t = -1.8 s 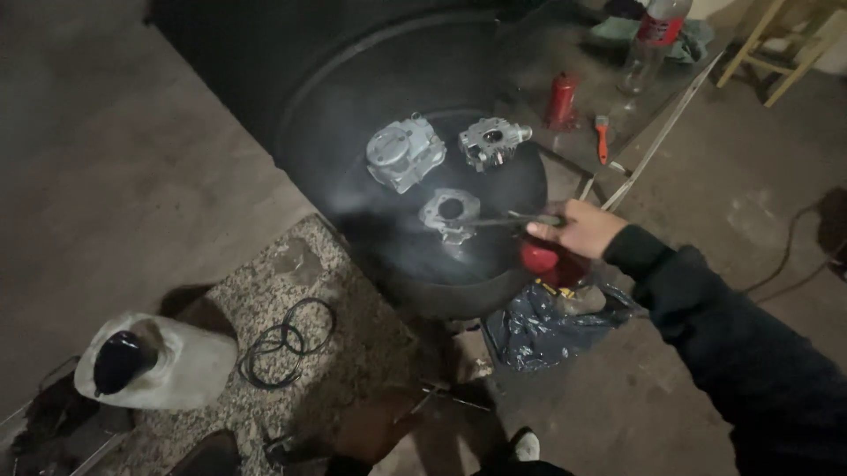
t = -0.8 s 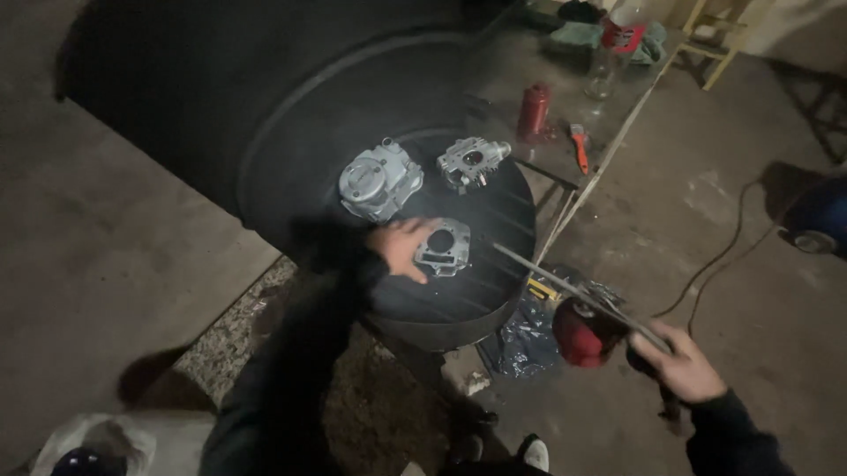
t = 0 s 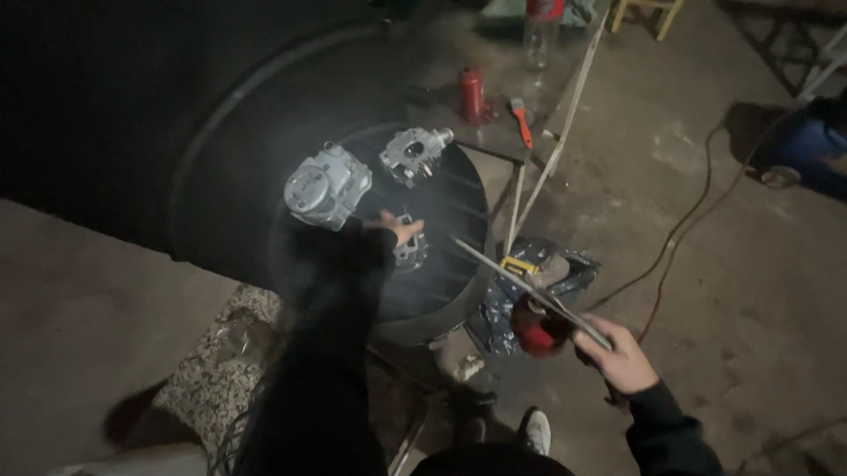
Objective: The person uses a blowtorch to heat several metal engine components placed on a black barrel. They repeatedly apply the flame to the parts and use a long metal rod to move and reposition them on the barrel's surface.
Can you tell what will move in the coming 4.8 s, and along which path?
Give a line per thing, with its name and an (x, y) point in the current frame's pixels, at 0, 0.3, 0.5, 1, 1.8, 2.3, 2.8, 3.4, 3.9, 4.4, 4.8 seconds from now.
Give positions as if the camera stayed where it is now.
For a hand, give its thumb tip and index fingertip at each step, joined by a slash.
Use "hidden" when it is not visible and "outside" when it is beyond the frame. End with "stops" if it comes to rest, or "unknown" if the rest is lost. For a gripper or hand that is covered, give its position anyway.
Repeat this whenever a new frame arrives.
long-nozzle spray gun with red canister: (545, 307) (523, 288) (527, 294) (514, 306) (504, 342) (484, 349) (464, 352) (471, 348) (479, 359) (484, 325) (479, 292)
left hand: (422, 224)/(381, 211) (400, 219)/(363, 209) (365, 279)/(357, 274) (400, 431)/(392, 429) outside outside outside outside outside outside outside
right hand: (578, 336)/(573, 325) (540, 302)/(538, 297) (530, 299)/(529, 288) (526, 323)/(527, 310) (513, 363)/(521, 338) (487, 365)/(499, 337) (464, 367)/(479, 339) (467, 367)/(484, 341) (481, 365)/(497, 337) (462, 322)/(477, 300) (460, 287)/(476, 267)

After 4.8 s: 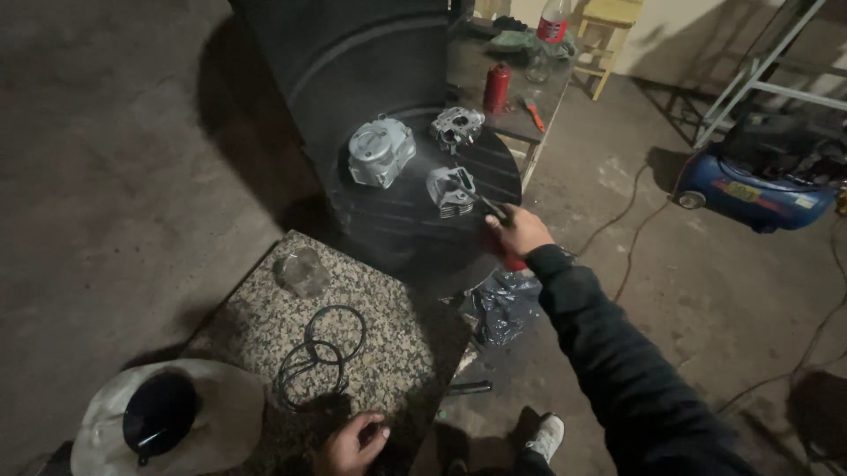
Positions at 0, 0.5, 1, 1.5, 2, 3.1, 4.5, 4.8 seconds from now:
long-nozzle spray gun with red canister: (502, 227) (529, 235) (537, 234) (511, 284) (547, 302) (525, 257) (481, 274) (471, 274)
finned engine cylinder block: (451, 190) (451, 190) (451, 190) (451, 190) (427, 197) (429, 191) (432, 184) (432, 184)
left hand: (386, 432)/(380, 418) (399, 419)/(392, 407) (414, 392)/(409, 381) (422, 245)/(414, 209) (404, 238)/(418, 189) (395, 205)/(377, 209) unknown
right hand: (489, 219)/(499, 210) (519, 229)/(525, 222) (533, 236)/(536, 228) (526, 295)/(522, 281) (579, 327)/(569, 320) (538, 262)/(531, 256) (488, 288)/(492, 272) (470, 283)/(478, 266)

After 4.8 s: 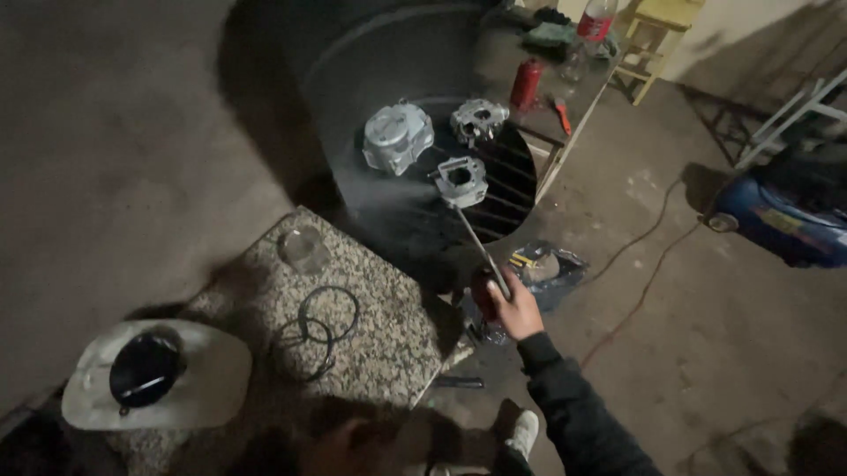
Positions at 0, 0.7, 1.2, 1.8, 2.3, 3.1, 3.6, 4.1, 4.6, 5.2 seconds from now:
long-nozzle spray gun with red canister: (492, 275) (508, 251) (512, 247) (509, 287) (510, 309) (538, 296) (536, 294) (527, 301) (501, 308) (501, 290)
finned engine cylinder block: (461, 181) (461, 181) (461, 181) (461, 181) (462, 190) (427, 213) (431, 214) (453, 200) stops
left hand: outside/(375, 459) (379, 440)/(376, 417) (384, 439)/(381, 416) (402, 363)/(390, 344) (442, 224)/(443, 176) (444, 196)/(398, 185) (443, 201)/(405, 178) (436, 215)/(407, 197) (383, 274)/(367, 250) (355, 305)/(346, 284)
right hand: (491, 284)/(500, 268) (499, 248)/(512, 239) (504, 237)/(514, 228) (521, 302)/(525, 281) (521, 322)/(518, 309) (557, 320)/(554, 314) (551, 313)/(550, 305) (539, 321)/(538, 313) (508, 329)/(509, 320) (496, 296)/(505, 280)

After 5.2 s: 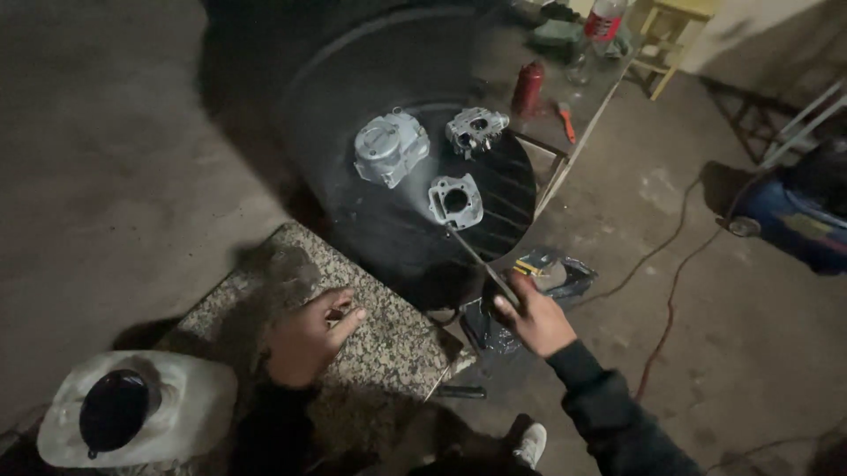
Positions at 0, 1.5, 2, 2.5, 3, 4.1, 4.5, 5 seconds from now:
long-nozzle spray gun with red canister: (506, 291) (541, 298) (562, 296) (552, 291) (533, 266) (523, 282) stops
finned engine cylinder block: (455, 202) (457, 200) (429, 192) (417, 211) (407, 216) (407, 221) (412, 220) (399, 226)
left hand: (357, 310)/(347, 289) (461, 238)/(457, 179) (425, 221)/(422, 174) (398, 241)/(412, 194) (372, 238)/(400, 201) (374, 231)/(392, 206) (389, 228)/(385, 199) (385, 236)/(379, 195)
right hand: (499, 298)/(510, 280) (545, 320)/(549, 307) (581, 320)/(576, 309) (570, 311)/(562, 299) (535, 284)/(529, 268) (526, 309)/(517, 282) (519, 304)/(512, 285) (528, 305)/(519, 277)

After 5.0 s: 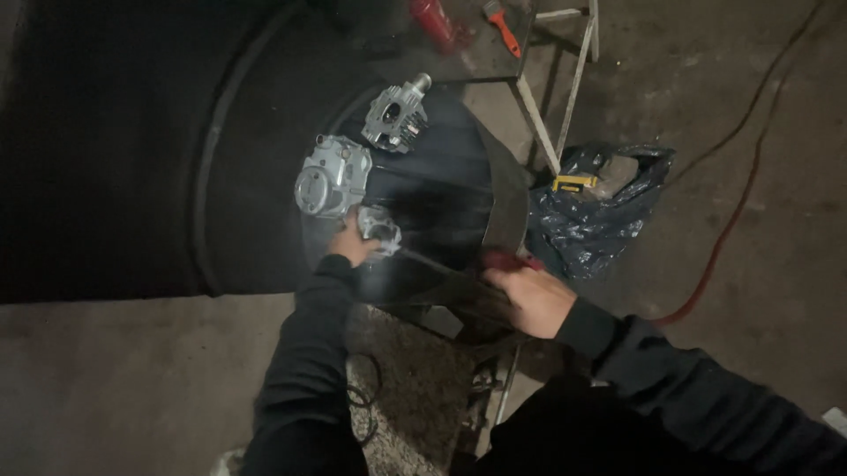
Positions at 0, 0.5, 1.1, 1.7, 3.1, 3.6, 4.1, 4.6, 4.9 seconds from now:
long-nozzle spray gun with red canister: (495, 278) (477, 265) (456, 249) (477, 268) (544, 252) (548, 270) (568, 259) (572, 271) (567, 274)
finned engine cylinder block: (379, 231) (360, 228) (361, 235) (356, 232) (359, 249) (294, 286) stops
left hand: (374, 243)/(351, 204) (347, 233)/(342, 214) (351, 238)/(339, 211) (345, 231)/(338, 217) (352, 222)/(352, 214) (425, 225)/(426, 224) (427, 235)/(433, 241) (430, 262)/(434, 247) (426, 263)/(423, 242)
right hand: (506, 299)/(486, 271) (483, 294)/(466, 265) (445, 282)/(434, 246) (479, 297)/(460, 270) (601, 276)/(582, 256) (611, 286)/(589, 265) (652, 269)/(635, 248) (667, 280)/(636, 272) (670, 276)/(642, 272)

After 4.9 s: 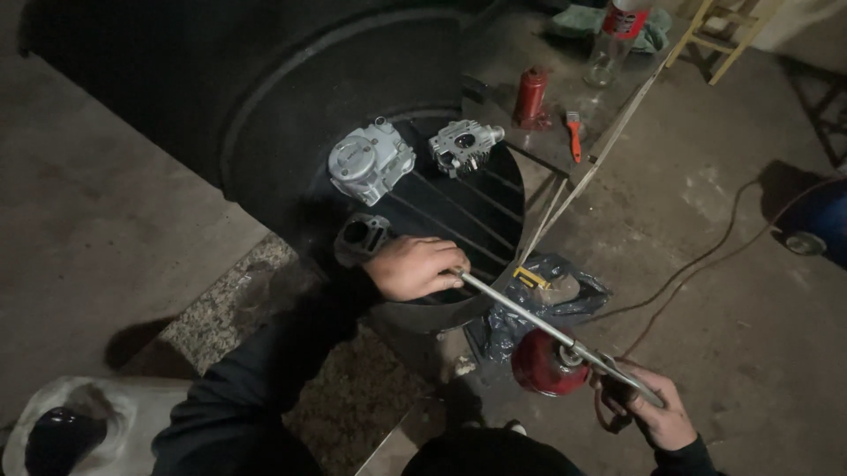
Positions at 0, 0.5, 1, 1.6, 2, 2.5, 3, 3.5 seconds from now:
long-nozzle spray gun with red canister: (561, 353) (559, 358) (561, 353) (560, 350) (560, 350) (573, 348) (628, 394) (601, 366)
left hand: (457, 288)/(463, 270) (455, 285)/(448, 293) (459, 285)/(461, 271) (461, 281)/(458, 268) (453, 279)/(454, 267) (555, 327)/(547, 307) (651, 388)/(641, 360) (504, 313)/(502, 305)
right hand: (632, 390)/(602, 382) (625, 395)/(599, 387) (629, 391)/(603, 385) (625, 390)/(599, 377) (626, 390)/(600, 375) (658, 354)/(627, 337) (693, 364)/(642, 340) (660, 389)/(642, 375)

